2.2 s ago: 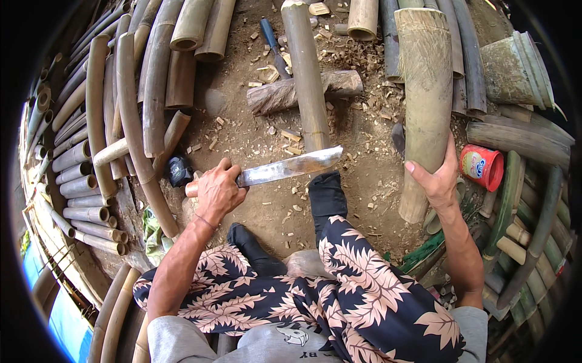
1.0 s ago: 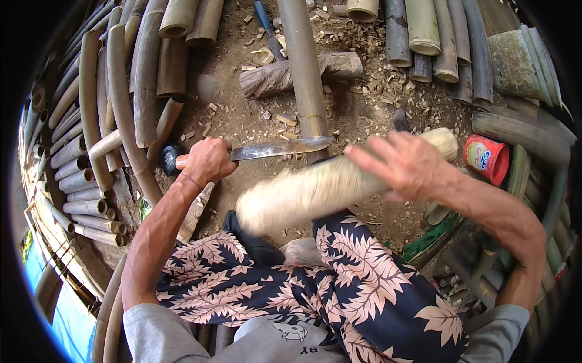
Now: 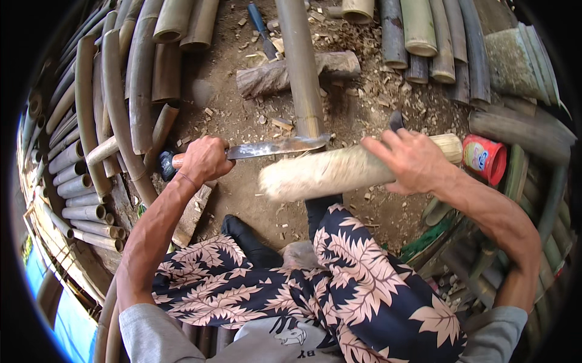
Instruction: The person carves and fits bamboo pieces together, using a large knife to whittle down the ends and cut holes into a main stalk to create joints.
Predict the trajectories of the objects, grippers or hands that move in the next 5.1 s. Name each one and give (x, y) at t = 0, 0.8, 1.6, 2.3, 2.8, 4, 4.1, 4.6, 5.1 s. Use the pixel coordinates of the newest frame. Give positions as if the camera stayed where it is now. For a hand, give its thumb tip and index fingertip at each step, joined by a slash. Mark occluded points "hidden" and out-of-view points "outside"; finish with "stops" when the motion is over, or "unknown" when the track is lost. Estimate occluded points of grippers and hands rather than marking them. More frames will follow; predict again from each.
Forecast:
large machete with orange handle: (253, 150) (258, 145) (247, 112) (246, 115) (248, 112) (254, 141) (252, 142) (191, 82) (229, 96)
thick frayed bamboo mallet: (356, 169) (355, 218) (453, 112) (349, 80) (350, 70) (349, 144) (335, 176) (362, 159) (357, 167)
small curved knife with dark handle: (397, 121) (397, 121) (397, 121) (397, 121) (397, 121) (397, 121) (397, 121) (397, 121) (411, 121)
left hand: (226, 158)/(221, 153) (245, 150)/(227, 138) (238, 120)/(212, 116) (240, 125)/(212, 126) (239, 125)/(214, 124) (230, 152)/(225, 142) (230, 155)/(225, 145) (181, 96)/(196, 106) (238, 112)/(216, 101)
right hand: (384, 179)/(367, 148) (401, 212)/(385, 172) (429, 180)/(446, 124) (361, 138)/(386, 82) (357, 138)/(377, 78) (374, 149)/(345, 126) (366, 165)/(339, 151) (367, 207)/(386, 171) (413, 146)/(415, 120)

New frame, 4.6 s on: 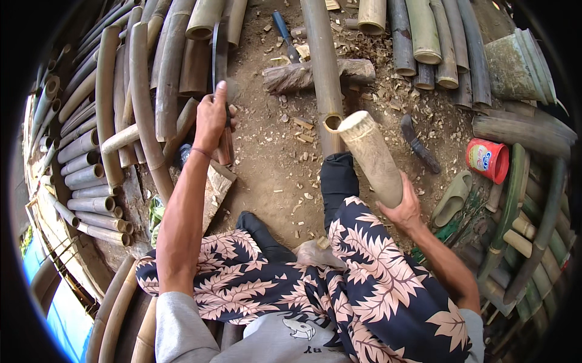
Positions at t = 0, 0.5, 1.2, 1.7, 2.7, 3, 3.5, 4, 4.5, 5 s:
large machete with orange handle: (220, 80) (253, 98) (256, 88) stops
small curved knife with dark handle: (416, 145) (419, 124) (360, 82) (349, 83) (315, 97) (326, 80) (346, 50) (335, 92) (321, 94) (355, 111)
left hand: (219, 86)/(228, 99) (265, 109)/(245, 97) (354, 101)/(367, 107) (351, 104)/(355, 113) (302, 136)/(294, 131) (320, 79)/(320, 77) (318, 77)/(315, 74) (303, 132)/(303, 119) (286, 119)/(292, 113) (352, 161)/(341, 151)
right hand: (384, 198)/(400, 163) (422, 145)/(423, 122) (376, 113)/(369, 105) (360, 120)/(357, 108) (312, 102)/(303, 121) (350, 77)/(340, 75) (346, 78)/(336, 79) (336, 108)/(325, 115) (327, 112)/(313, 115) (347, 117)/(342, 130)

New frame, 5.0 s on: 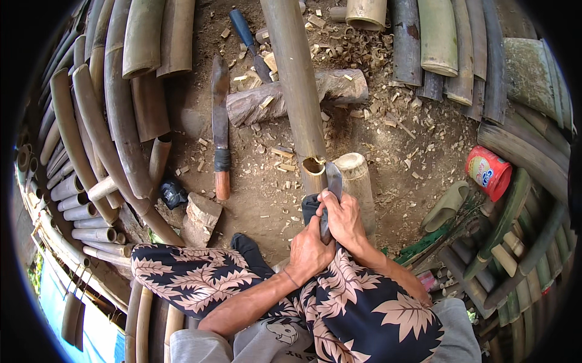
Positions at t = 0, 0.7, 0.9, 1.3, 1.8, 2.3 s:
small curved knife with dark handle: (329, 204) (318, 171) (320, 182) (353, 207) (327, 172) (339, 181)
left hand: (327, 237)/(317, 219) (288, 162)/(281, 165) (287, 174)/(277, 176) (349, 236)/(332, 226) (321, 164)/(335, 172) (340, 172)/(348, 186)
right hand: (323, 193)/(318, 201) (330, 162)/(313, 158) (341, 167)/(317, 168) (350, 221)/(343, 205) (346, 183)/(339, 168) (347, 193)/(348, 182)

